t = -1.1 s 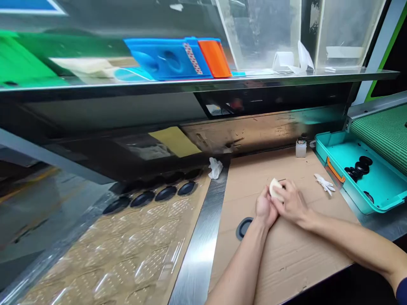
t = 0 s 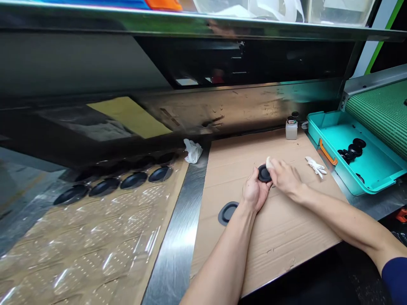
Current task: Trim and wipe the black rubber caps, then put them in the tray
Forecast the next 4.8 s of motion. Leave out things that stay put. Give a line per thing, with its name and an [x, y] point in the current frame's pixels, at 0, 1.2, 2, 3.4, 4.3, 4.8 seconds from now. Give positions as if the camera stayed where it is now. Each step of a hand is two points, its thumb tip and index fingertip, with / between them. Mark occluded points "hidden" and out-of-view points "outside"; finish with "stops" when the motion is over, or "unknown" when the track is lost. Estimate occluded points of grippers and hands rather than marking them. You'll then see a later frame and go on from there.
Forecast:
black oval rubber cap: [264, 174] [265, 178] [265, 181] [272, 182] [275, 184] [275, 184]
cream half-round sponge: [270, 164] [280, 167] stops
small white cloth: [316, 167] hidden [292, 119] [281, 175] [283, 177] [284, 177]
left hand: [256, 168]/[267, 163] [253, 166]/[268, 168] [258, 172]/[269, 169] [264, 168]/[280, 186] stops
right hand: [267, 175]/[264, 167] [307, 161]/[309, 163] [297, 120]/[294, 120] [276, 173]/[276, 175] stops

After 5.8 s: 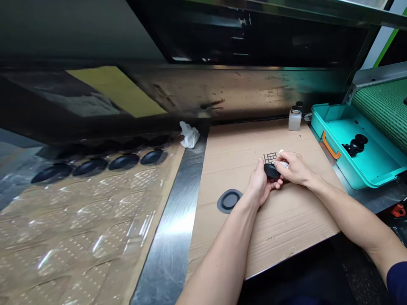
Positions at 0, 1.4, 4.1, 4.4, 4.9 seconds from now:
black oval rubber cap: [272, 171] [281, 176] hidden hidden [245, 148]
black oval rubber cap: outside outside outside [283, 145] [265, 166]
cream half-round sponge: [281, 155] [281, 155] hidden [305, 157] [277, 162]
small white cloth: [283, 164] [292, 168] hidden hidden [327, 158]
left hand: [263, 158]/[281, 167] [275, 158]/[286, 181] [401, 104]/[389, 103] [264, 129]/[269, 136] [260, 158]/[272, 153]
right hand: [277, 164]/[277, 166] [283, 168]/[281, 169] [294, 155]/[292, 156] [283, 157]/[286, 147] [265, 171]/[261, 163]

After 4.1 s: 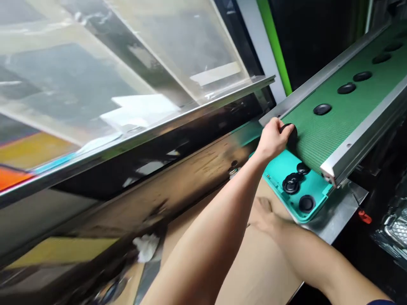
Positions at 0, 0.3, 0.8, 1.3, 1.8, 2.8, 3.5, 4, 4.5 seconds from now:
black oval rubber cap: [289, 133] [192, 233] [195, 255] [203, 247] [202, 255] [185, 251] [203, 257] [204, 264] [208, 254]
cream half-round sponge: hidden [232, 223] [204, 246] [215, 227] [210, 244] [238, 251] stops
left hand: [294, 125]/[284, 130] [179, 220]/[194, 219] [203, 238]/[213, 226] [205, 236]/[213, 222] [208, 235]/[214, 224] [177, 245]/[184, 236] [207, 231]/[223, 233] [206, 232]/[231, 240] [206, 232]/[232, 229]
right hand: [246, 209]/[247, 208] [229, 222]/[233, 207] [206, 254]/[204, 244] [218, 241]/[213, 230] [219, 233]/[216, 225] [230, 219]/[237, 213] [219, 234]/[224, 235] [225, 237]/[233, 237] [213, 233]/[215, 233]

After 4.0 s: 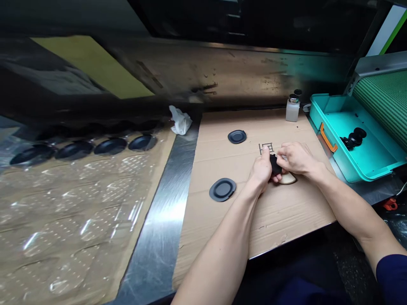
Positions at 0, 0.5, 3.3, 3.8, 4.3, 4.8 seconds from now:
black oval rubber cap: [275, 165] [274, 161] hidden hidden hidden [220, 196]
black oval rubber cap: hidden hidden [318, 136] [245, 146] [261, 149] [282, 163]
cream half-round sponge: [287, 178] [287, 178] [287, 178] [277, 169] [270, 141] [286, 137]
left hand: [268, 143]/[283, 163] [265, 144]/[282, 155] [335, 132]/[329, 126] [240, 139]/[240, 136] [257, 142]/[268, 136] [278, 153]/[284, 148]
right hand: [276, 157]/[280, 162] [274, 147]/[270, 149] [292, 149]/[291, 148] [270, 172]/[270, 164] [261, 152]/[262, 146] [283, 140]/[283, 137]

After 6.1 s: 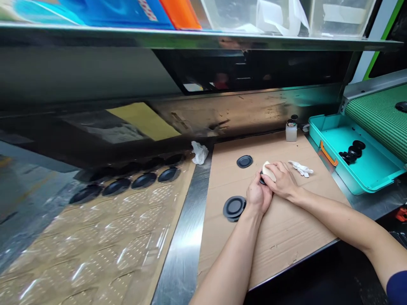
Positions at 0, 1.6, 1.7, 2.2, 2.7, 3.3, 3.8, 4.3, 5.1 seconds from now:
black oval rubber cap: [263, 178] [273, 177] [274, 176] [267, 175] [264, 178] [276, 185] [275, 187] [279, 188] [263, 178]
cream half-round sponge: [268, 171] [284, 172] [285, 168] [287, 169] [281, 176] [274, 177] stops
left hand: [260, 172]/[267, 164] [266, 169]/[276, 166] [266, 170]/[275, 164] [257, 170]/[266, 165] [256, 171]/[271, 168] [267, 168]/[282, 180] [269, 170]/[284, 181] [273, 170]/[285, 187] [255, 173]/[270, 168]
right hand: [265, 177]/[264, 168] [271, 173]/[272, 167] [270, 173]/[271, 168] [277, 169]/[278, 167] [283, 163]/[279, 163] [278, 177]/[279, 178] [278, 177]/[280, 180] [280, 178]/[282, 182] [294, 165]/[293, 165]

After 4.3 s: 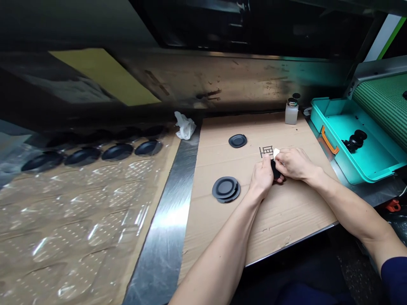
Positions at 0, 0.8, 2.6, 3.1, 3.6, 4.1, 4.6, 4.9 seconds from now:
black oval rubber cap: [275, 169] [258, 158] [233, 196] hidden hidden hidden [232, 184] [232, 184]
black oval rubber cap: outside outside outside outside [315, 130] [262, 155] [264, 153] [265, 152]
cream half-round sponge: [276, 152] [276, 152] [298, 160] [296, 153] [290, 153] [280, 153] [269, 151] [273, 137]
left hand: [269, 150]/[282, 169] [249, 151]/[266, 148] [237, 201]/[234, 187] outside/[391, 95] [321, 131]/[309, 123] [259, 145]/[272, 147] [262, 147]/[270, 146] [264, 147]/[271, 141]
right hand: [277, 160]/[279, 164] [292, 147]/[291, 148] [272, 163]/[272, 158] [269, 160]/[269, 162] [271, 162]/[272, 163] [263, 165]/[261, 155] [266, 158]/[264, 148] [265, 156]/[264, 148]

